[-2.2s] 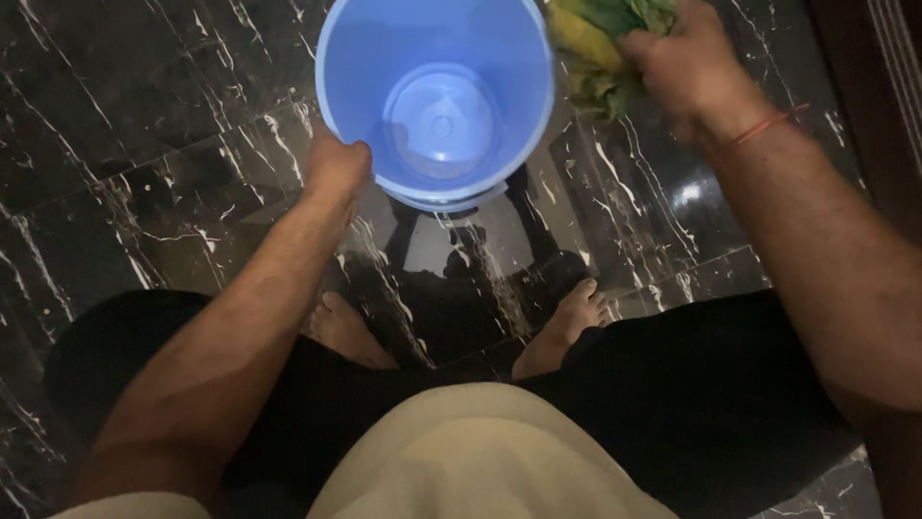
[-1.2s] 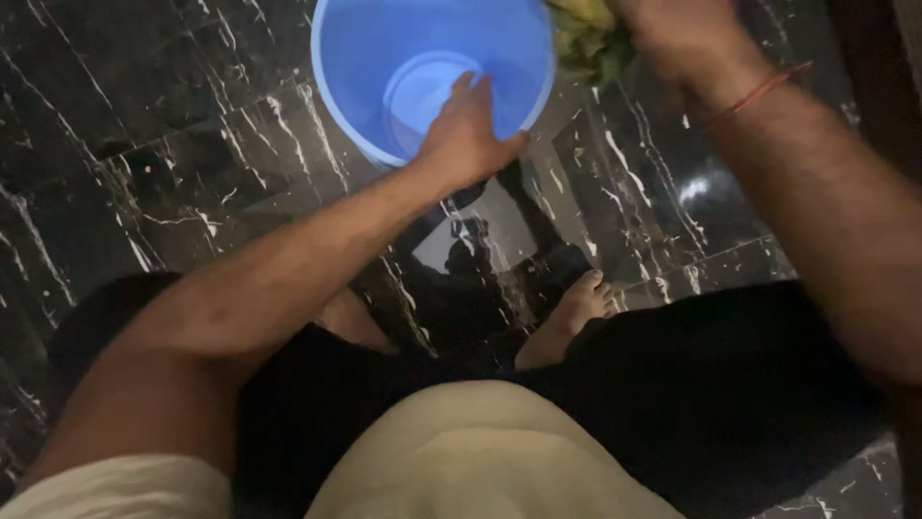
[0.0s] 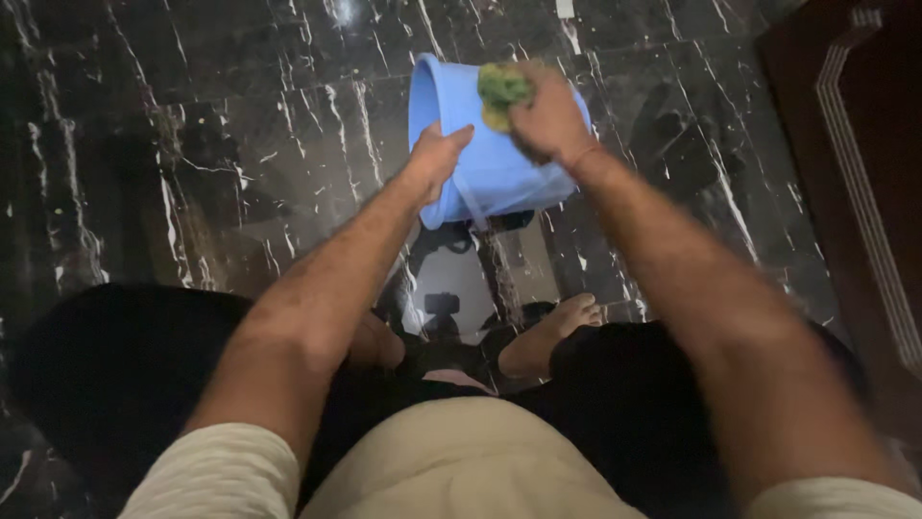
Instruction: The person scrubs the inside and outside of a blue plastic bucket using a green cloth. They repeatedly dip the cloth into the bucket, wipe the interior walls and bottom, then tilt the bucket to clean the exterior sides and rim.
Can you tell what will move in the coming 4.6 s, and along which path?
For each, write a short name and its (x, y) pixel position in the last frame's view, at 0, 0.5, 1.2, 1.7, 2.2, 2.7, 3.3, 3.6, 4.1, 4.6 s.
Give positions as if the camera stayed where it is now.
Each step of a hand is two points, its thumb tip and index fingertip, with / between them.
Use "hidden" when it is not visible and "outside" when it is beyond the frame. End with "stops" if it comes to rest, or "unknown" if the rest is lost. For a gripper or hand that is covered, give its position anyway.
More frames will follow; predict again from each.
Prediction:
blue plastic bucket: (494, 143) (494, 162) (482, 176) (487, 167) (486, 174) (491, 166) (487, 169) (487, 177) (482, 156) (467, 159)
green and yellow cloth: (503, 94) (501, 114) (449, 126) (447, 95) (472, 103) (472, 94) (466, 92) (480, 98) (504, 79) (453, 116)
left hand: (471, 130)/(476, 126) (476, 143)/(435, 109) (430, 87)/(432, 81) (423, 92)/(425, 83) (433, 108)/(431, 93) (437, 108)/(430, 89) (437, 109)/(428, 93) (435, 102)/(428, 95) (451, 92)/(452, 90) (410, 88)/(432, 101)
right hand: (515, 105)/(512, 70) (482, 134)/(503, 106) (449, 157)/(449, 130) (445, 122)/(452, 92) (475, 129)/(471, 98) (481, 119)/(476, 91) (467, 111)/(469, 88) (481, 109)/(484, 86) (500, 97)/(511, 74) (447, 135)/(450, 105)

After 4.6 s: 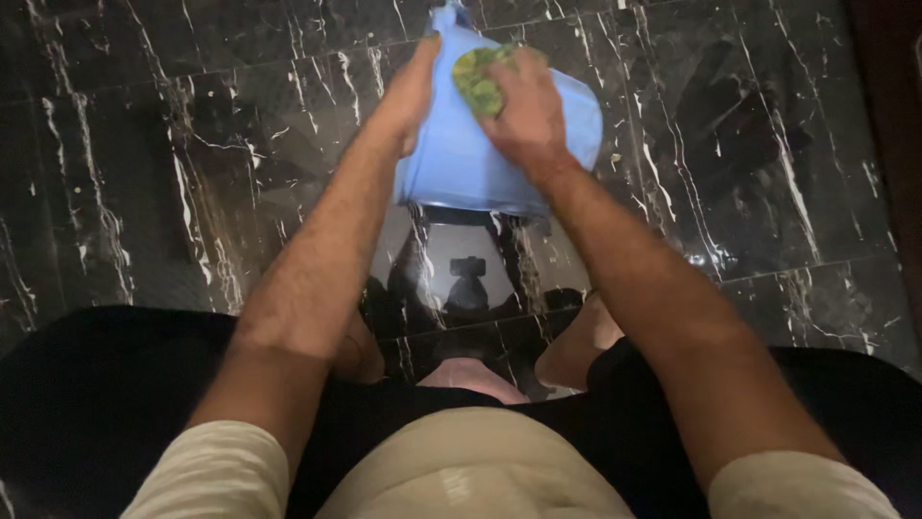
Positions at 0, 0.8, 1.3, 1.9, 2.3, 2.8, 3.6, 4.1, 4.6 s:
green and yellow cloth: (483, 79) (460, 88) (458, 77) (461, 80) (495, 74) (531, 65) (483, 62) (468, 73) (465, 87)
left hand: (432, 42)/(458, 56) (429, 51)/(412, 32) stops
right hand: (474, 102)/(480, 67) (457, 112)/(463, 68) (456, 105)/(466, 71) (459, 108)/(467, 68) (493, 89)/(508, 53) (519, 78)/(540, 50) (482, 87)/(498, 55) (471, 106)/(480, 67) (468, 112)/(480, 73)

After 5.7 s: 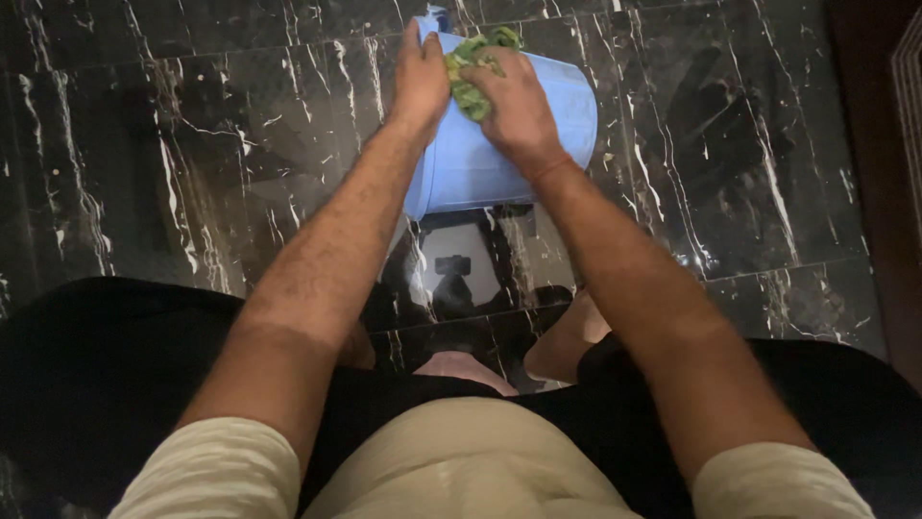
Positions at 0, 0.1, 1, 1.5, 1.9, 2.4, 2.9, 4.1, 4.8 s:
blue plastic bucket: (498, 125) (498, 126) (499, 127) (507, 128) (517, 82) (488, 107) (489, 111) (505, 117) (503, 121)
green and yellow cloth: (474, 71) (506, 68) (476, 73) (487, 57) (552, 29) (456, 120) (461, 90) (531, 57) (523, 73)
left hand: (431, 35)/(414, 19) (431, 35)/(414, 18) (431, 37)/(414, 22) (444, 39)/(424, 20) (490, 55)/(469, 14) (436, 31)/(407, 20) (442, 52)/(428, 39) (443, 128)/(418, 85) (466, 79)/(415, 35)
right hand: (492, 108)/(472, 81) (518, 96)/(503, 65) (481, 114)/(477, 75) (477, 85)/(488, 58) (554, 39)/(556, 20) (463, 154)/(467, 134) (466, 122)/(464, 84) (523, 68)/(532, 47) (509, 97)/(515, 69)

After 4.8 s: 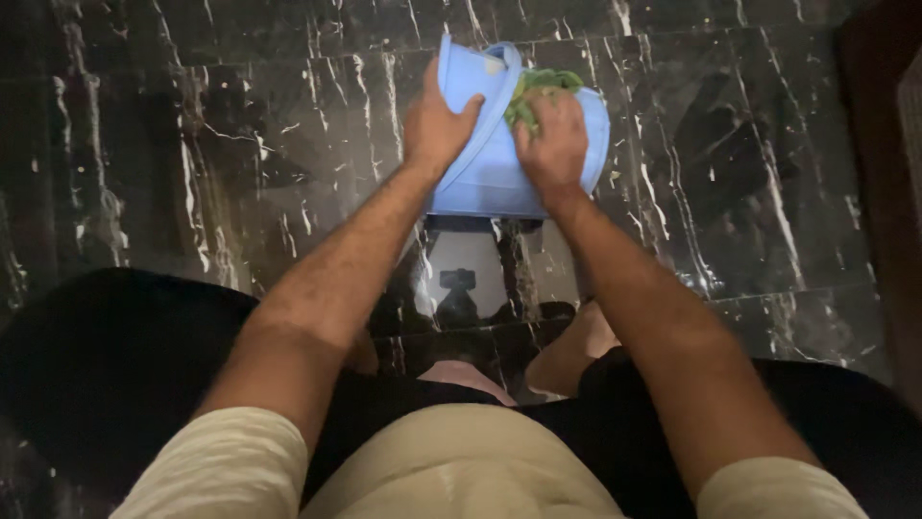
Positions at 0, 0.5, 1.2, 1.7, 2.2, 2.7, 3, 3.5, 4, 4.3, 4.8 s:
green and yellow cloth: (536, 95) (558, 81) (554, 91) (554, 97) (533, 88) (550, 104) (592, 106) (595, 98) (599, 98) (531, 123) (523, 134)
left hand: (480, 99)/(433, 55) (473, 106)/(438, 84) (470, 112)/(434, 86) (477, 114)/(450, 96) (481, 112)/(469, 105) (481, 112)/(469, 105) (480, 111)/(469, 104) (480, 112)/(468, 106) (480, 110)/(466, 103) (479, 109)/(468, 103) (478, 105)/(472, 99)
right hand: (521, 118)/(529, 91) (547, 103)/(553, 78) (532, 118)/(548, 81) (537, 122)/(547, 96) (510, 119)/(518, 96) (540, 139)/(541, 108) (573, 125)/(580, 93) (572, 120)/(586, 92) (576, 122)/(586, 95) (523, 162)/(517, 128) (514, 176)/(506, 138)

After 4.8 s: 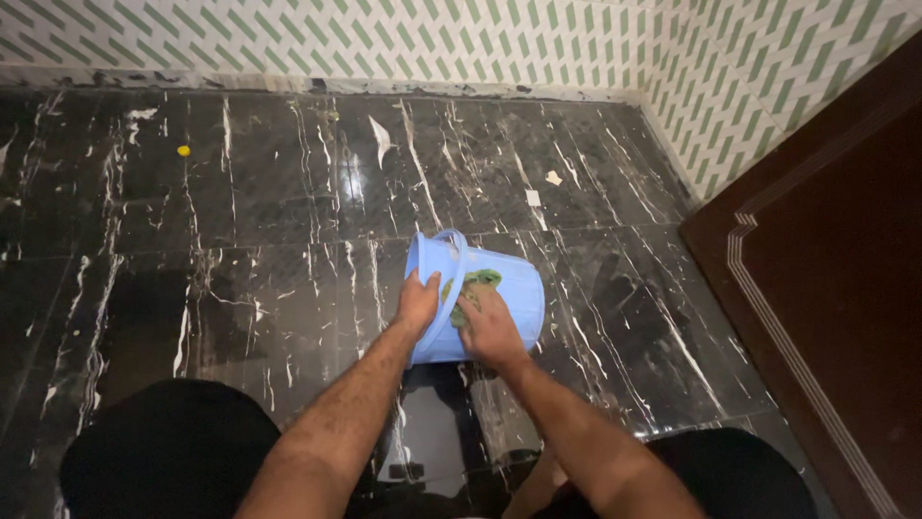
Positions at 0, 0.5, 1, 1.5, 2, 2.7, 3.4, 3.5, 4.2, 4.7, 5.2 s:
blue plastic bucket: (473, 301) (470, 300) (472, 293) (466, 292) (458, 295) (466, 294) (475, 287) (479, 292) (479, 291) stops
green and yellow cloth: (474, 293) (476, 291) (482, 287) (482, 266) (484, 271) (492, 264) (502, 275) (470, 300) (515, 275) (498, 281) (492, 282)
left hand: (437, 274)/(431, 271) (437, 271)/(430, 268) (440, 258)/(435, 254) (428, 243)/(425, 243) (420, 246)/(423, 243) (427, 254)/(429, 250) (426, 239)/(422, 227) (429, 241)/(425, 223) (427, 236)/(426, 216) (462, 247)/(432, 217) (470, 296)/(433, 231)
right hand: (468, 325)/(461, 295) (471, 325)/(467, 294) (476, 315)/(471, 281) (483, 295)/(476, 264) (482, 305)/(482, 270) (493, 278)/(485, 258) (496, 300)/(491, 277) (480, 328)/(468, 313) (506, 300)/(505, 271) (503, 311)/(489, 292) (497, 311)/(477, 288)

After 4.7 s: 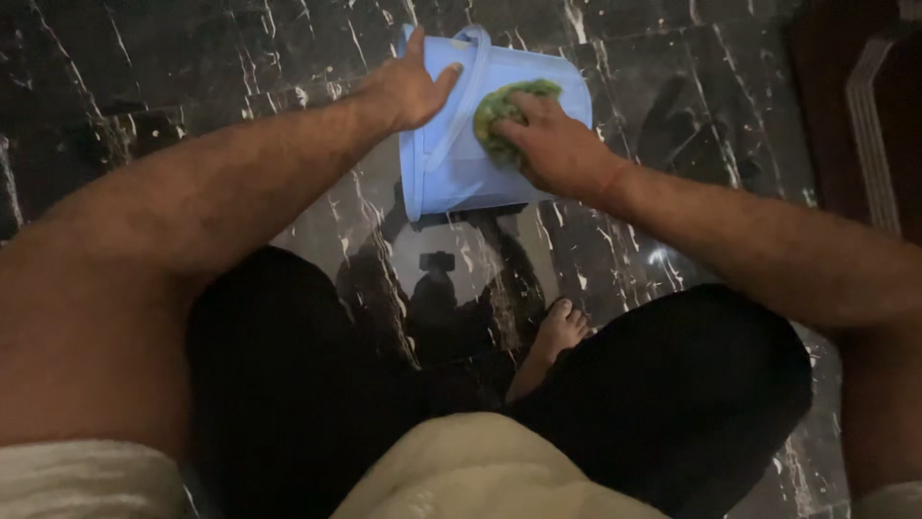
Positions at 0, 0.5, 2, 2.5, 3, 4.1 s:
green and yellow cloth: (507, 118) (497, 119) (492, 104) (517, 92) (524, 97) (481, 129)
left hand: (455, 71)/(409, 25) (469, 143)/(412, 50) (443, 142)/(402, 118) (444, 138)/(409, 120) (445, 135)/(409, 114) (441, 130)/(413, 111)
right hand: (514, 161)/(493, 135) (506, 163)/(475, 129) (483, 122)/(481, 67) (500, 108)/(512, 64) (506, 124)/(508, 78) (501, 172)/(477, 129)

